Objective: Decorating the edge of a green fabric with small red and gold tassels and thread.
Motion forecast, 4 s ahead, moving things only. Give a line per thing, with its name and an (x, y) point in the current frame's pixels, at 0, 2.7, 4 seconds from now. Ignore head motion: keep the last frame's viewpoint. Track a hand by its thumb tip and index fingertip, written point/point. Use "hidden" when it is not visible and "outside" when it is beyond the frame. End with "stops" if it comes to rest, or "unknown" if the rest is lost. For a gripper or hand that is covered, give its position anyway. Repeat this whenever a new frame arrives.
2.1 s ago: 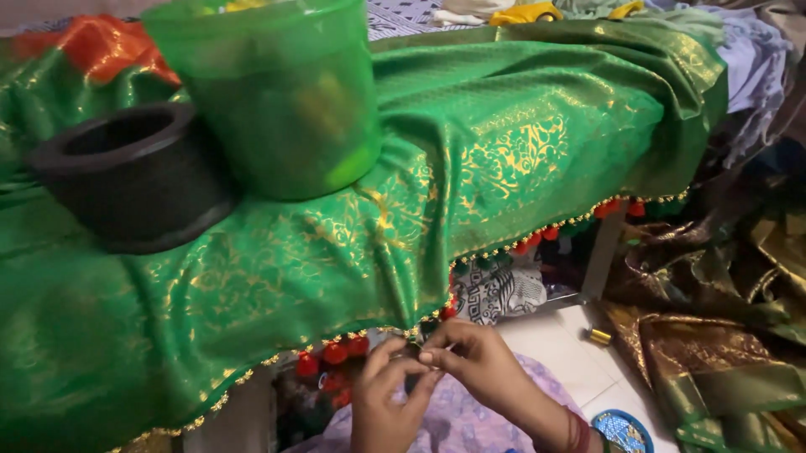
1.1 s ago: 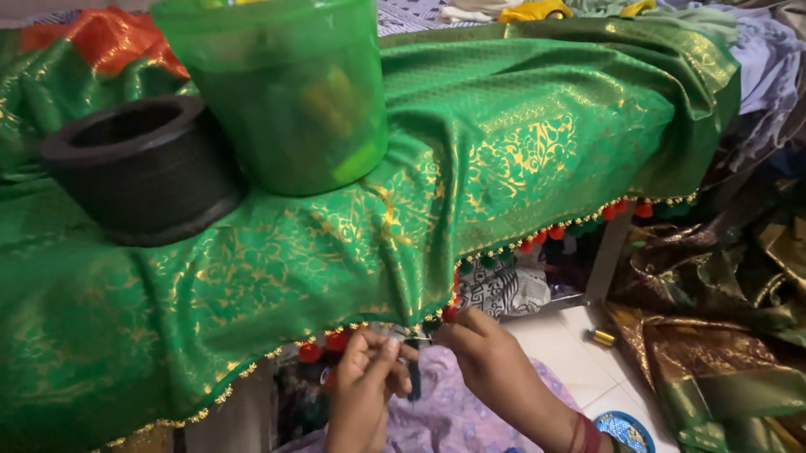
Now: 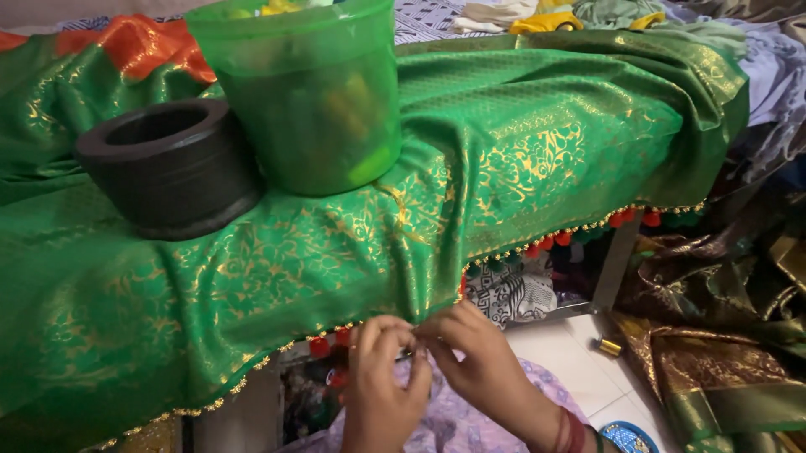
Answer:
dark green thread bundle: (417, 352) (413, 396) (412, 372)
black-handled scissors: hidden (499, 368) (487, 340)
left hand: (418, 347)/(409, 344) (398, 348)/(396, 354) (413, 338)/(421, 338)
right hand: (429, 347)/(421, 331) (558, 410)/(549, 406) (516, 401)/(525, 347)

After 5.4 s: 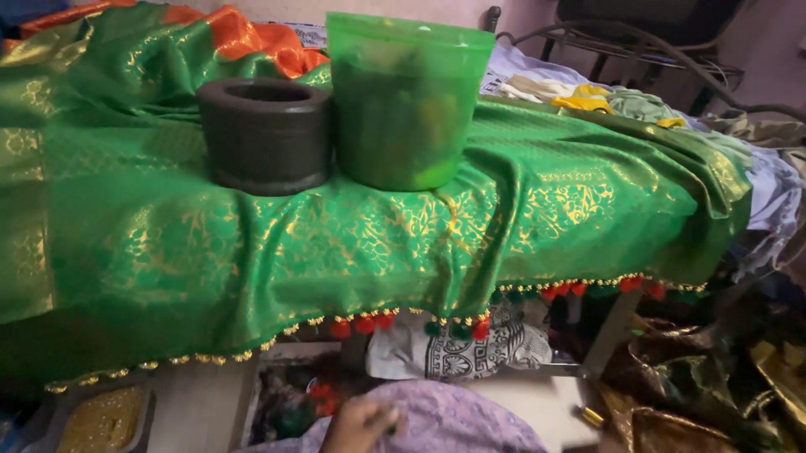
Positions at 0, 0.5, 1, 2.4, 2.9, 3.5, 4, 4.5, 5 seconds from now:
dark green thread bundle: hidden hidden outside (504, 435) (454, 426) (430, 400) (448, 380) (433, 373) (437, 398)

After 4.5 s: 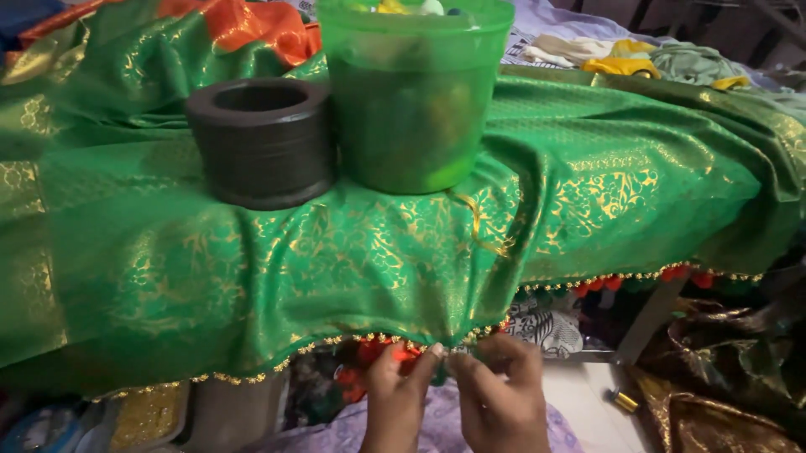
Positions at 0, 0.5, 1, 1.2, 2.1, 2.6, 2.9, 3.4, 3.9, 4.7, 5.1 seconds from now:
dark green thread bundle: (442, 372) (446, 398) (448, 398) (443, 379) (517, 374) (455, 362) hidden hidden hidden hidden (452, 377)
left hand: (436, 353)/(428, 344) (439, 346)/(453, 349) (433, 346)/(454, 335) (428, 348)/(448, 334) (443, 368)/(438, 360) (421, 389)/(416, 358) (421, 390)/(432, 366) (422, 373)/(419, 360) (416, 383)/(418, 362) (432, 383)/(430, 371) (434, 391)/(430, 379)
right hand: (460, 368)/(457, 352) (469, 347)/(466, 339) (477, 330)/(474, 316) (483, 296)/(476, 288) (691, 362)/(691, 353) (481, 360)/(476, 358) (464, 339)/(461, 338) (451, 369)/(450, 347) (454, 362)/(459, 353) (442, 376)/(449, 368) (449, 371)/(454, 367)

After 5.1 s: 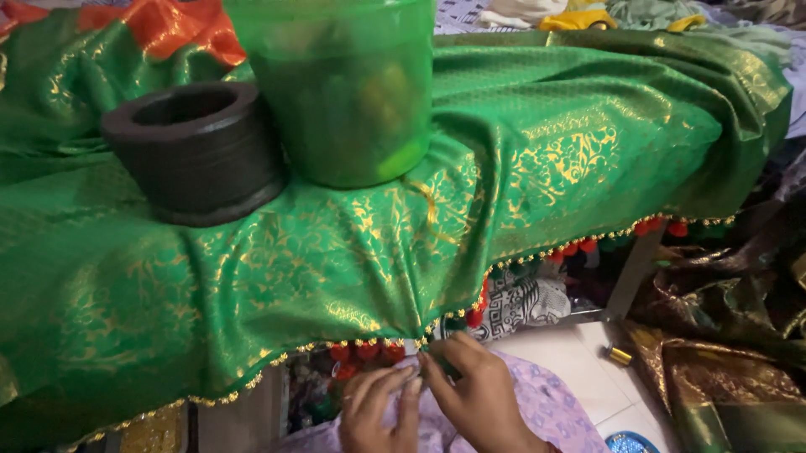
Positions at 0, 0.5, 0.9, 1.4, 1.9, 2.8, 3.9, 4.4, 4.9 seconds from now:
dark green thread bundle: (431, 365) (425, 355) (426, 363) (413, 376) (418, 393) (432, 377) (415, 385) (414, 363) (410, 370)
blue plastic comb: hidden hidden hidden hidden hidden outside (479, 344) (490, 364) (498, 382)
left hand: (414, 382)/(409, 371) (412, 334)/(426, 336) (409, 356)/(407, 344) (407, 358)/(421, 358) (410, 358)/(424, 368) (421, 351)/(429, 347) (411, 333)/(425, 338) stops
right hand: (425, 360)/(431, 355) (431, 374)/(436, 365) (436, 389)/(440, 379) (440, 441)/(432, 427) (420, 346)/(412, 360) (446, 388)/(442, 405) (501, 362)/(462, 341) (494, 376)/(460, 366) (505, 399)/(475, 383)

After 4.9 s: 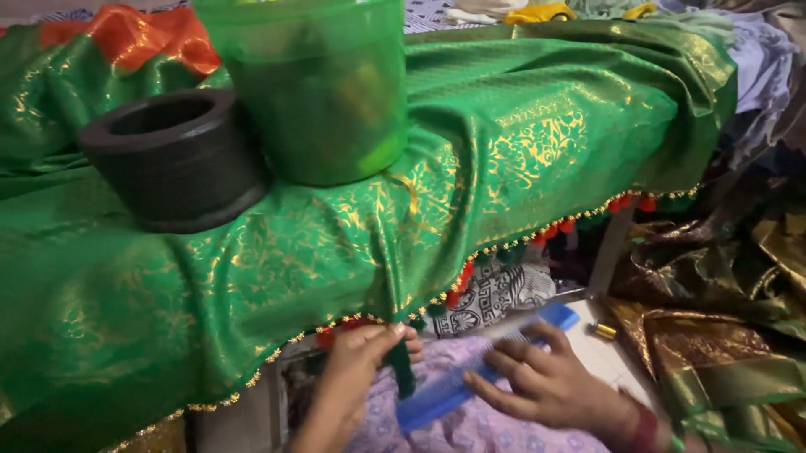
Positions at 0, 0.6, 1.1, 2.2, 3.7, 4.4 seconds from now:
dark green thread bundle: (401, 365) (407, 363) (419, 361) (409, 365) (402, 367) (413, 373)
blue plastic comb: (486, 367) hidden hidden hidden hidden (497, 328)
left hand: (400, 331)/(413, 337) (410, 372)/(414, 364) (413, 343)/(425, 340) (412, 371)/(421, 372) (392, 330)/(412, 333) (409, 341)/(423, 347)
right hand: (494, 383)/(464, 371) (408, 340)/(400, 343) (420, 371)/(424, 366) (420, 347)/(409, 348) outside/(463, 448) (481, 360)/(446, 345)

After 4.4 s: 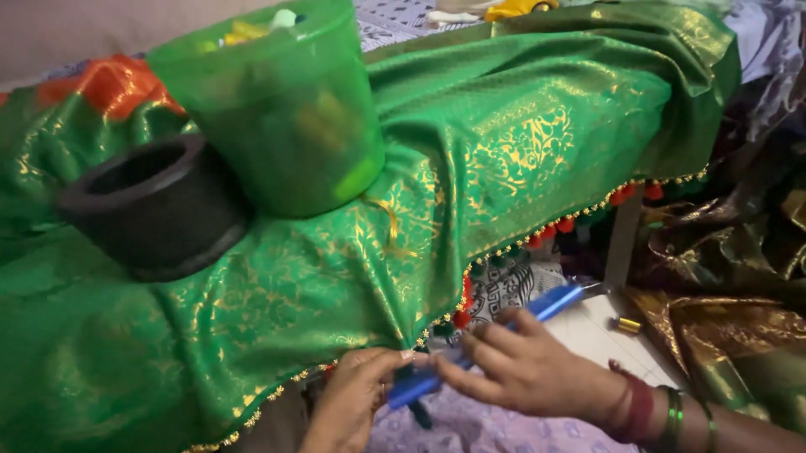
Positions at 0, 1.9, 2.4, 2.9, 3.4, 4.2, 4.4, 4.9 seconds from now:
dark green thread bundle: (412, 393) (412, 371) (432, 390) (438, 392) (423, 370) (410, 391) (404, 368) (417, 367)
blue plastic comb: (485, 346) hidden hidden hidden hidden (492, 441) stops
left hand: (405, 359)/(421, 364) (414, 369)/(424, 364) (403, 380)/(404, 365) (420, 352)/(431, 351) (413, 375)/(406, 357) (383, 356)/(395, 352) (392, 354)/(404, 348) (408, 346)/(417, 337)
right hand: (475, 378)/(436, 366) outside/(455, 436) (429, 350)/(423, 364) (435, 377)/(433, 382) (426, 350)/(419, 363) (637, 403)/(619, 371) unknown

